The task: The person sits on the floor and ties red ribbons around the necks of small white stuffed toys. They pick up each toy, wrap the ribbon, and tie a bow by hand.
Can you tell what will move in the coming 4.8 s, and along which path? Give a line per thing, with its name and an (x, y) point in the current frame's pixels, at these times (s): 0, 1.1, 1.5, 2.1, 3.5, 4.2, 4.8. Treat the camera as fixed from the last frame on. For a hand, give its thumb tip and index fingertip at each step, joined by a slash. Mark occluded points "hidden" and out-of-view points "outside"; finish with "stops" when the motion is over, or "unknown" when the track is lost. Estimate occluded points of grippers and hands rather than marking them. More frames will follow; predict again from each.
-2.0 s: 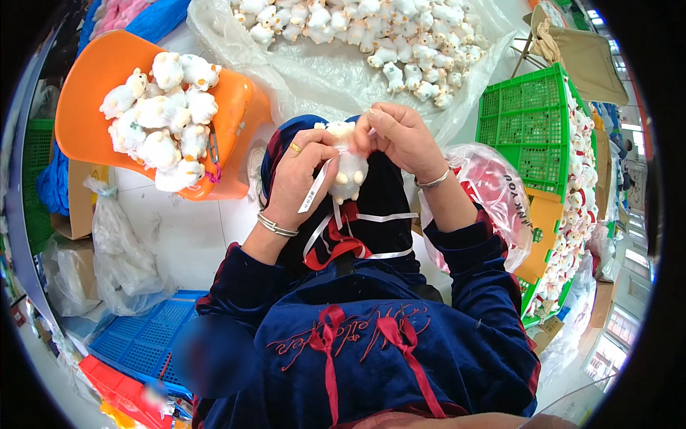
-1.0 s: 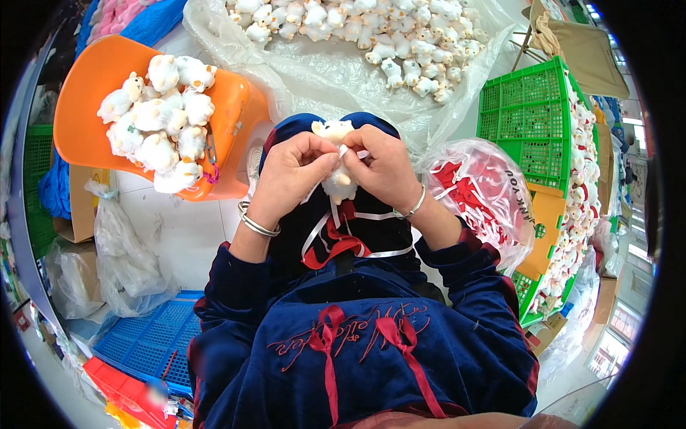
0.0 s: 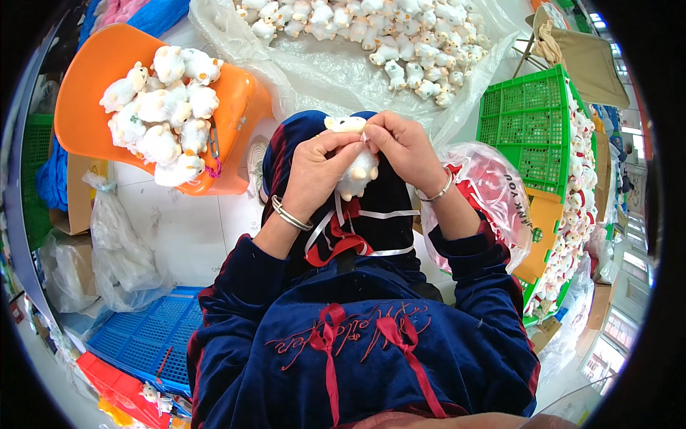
pale pink printed ribbon: (363, 138) (372, 144) (373, 140) (375, 146) (362, 137) (363, 137) (362, 144)
right hand: (367, 131)/(365, 138) (383, 152)/(386, 161) (380, 144)/(373, 135) (372, 133)/(371, 134) (372, 149)/(372, 146) (369, 143)/(370, 136) (365, 148)/(370, 143)

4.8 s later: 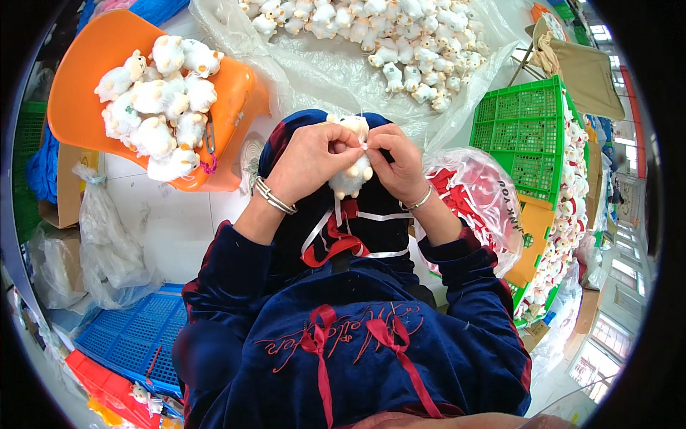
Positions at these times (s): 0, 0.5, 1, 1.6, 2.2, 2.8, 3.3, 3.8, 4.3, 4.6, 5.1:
pale pink printed ribbon: (363, 145) (362, 146) (357, 142) (361, 151) (360, 146) (358, 146) (358, 150) (357, 151) (354, 152) stops
left hand: (358, 152)/(352, 149) (354, 149)/(354, 146) (355, 149)/(353, 144) (357, 153)/(351, 149) (355, 152)/(349, 146) (353, 149)/(353, 144) (356, 150)/(349, 147) (346, 157)/(337, 152) (343, 158)/(341, 148) (344, 155)/(340, 147) (348, 159)/(330, 155)
right hand: (366, 149)/(372, 144) (363, 153)/(369, 148) (363, 152)/(366, 147) (364, 151)/(369, 145) (363, 151)/(368, 145) (361, 152)/(367, 146) (363, 150)/(364, 145) (365, 156)/(369, 144) (361, 158)/(358, 144) (361, 159)/(358, 145) (388, 132)/(379, 138)

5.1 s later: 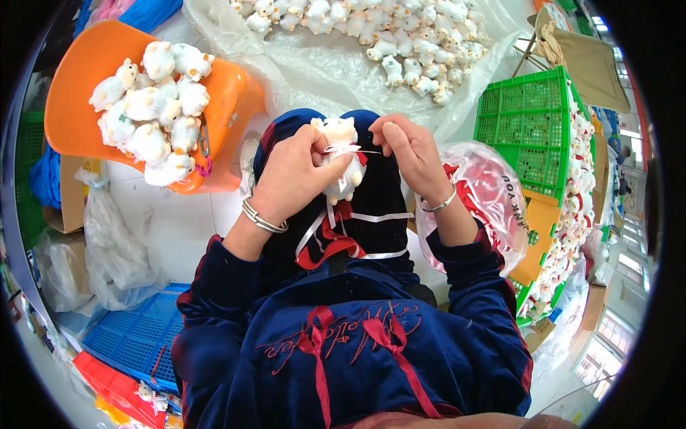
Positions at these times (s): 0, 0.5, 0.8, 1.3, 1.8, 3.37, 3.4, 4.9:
pale pink printed ribbon: (343, 150) (344, 173) (350, 174) (350, 170) (349, 159) (350, 157) (350, 157) (345, 161)
left hand: (341, 159)/(323, 155) (345, 188)/(324, 169) (347, 189)/(328, 170) (346, 189)/(327, 167) (337, 177)/(323, 163) (337, 150)/(329, 155) (336, 151)/(329, 156) (345, 162)/(329, 168)
right hand: (381, 130)/(373, 135) (357, 181)/(361, 172) (371, 164)/(371, 165) (374, 154)/(369, 154) (364, 164)/(360, 152) (357, 164)/(356, 156) (357, 163)/(356, 157) (359, 154)/(359, 167)

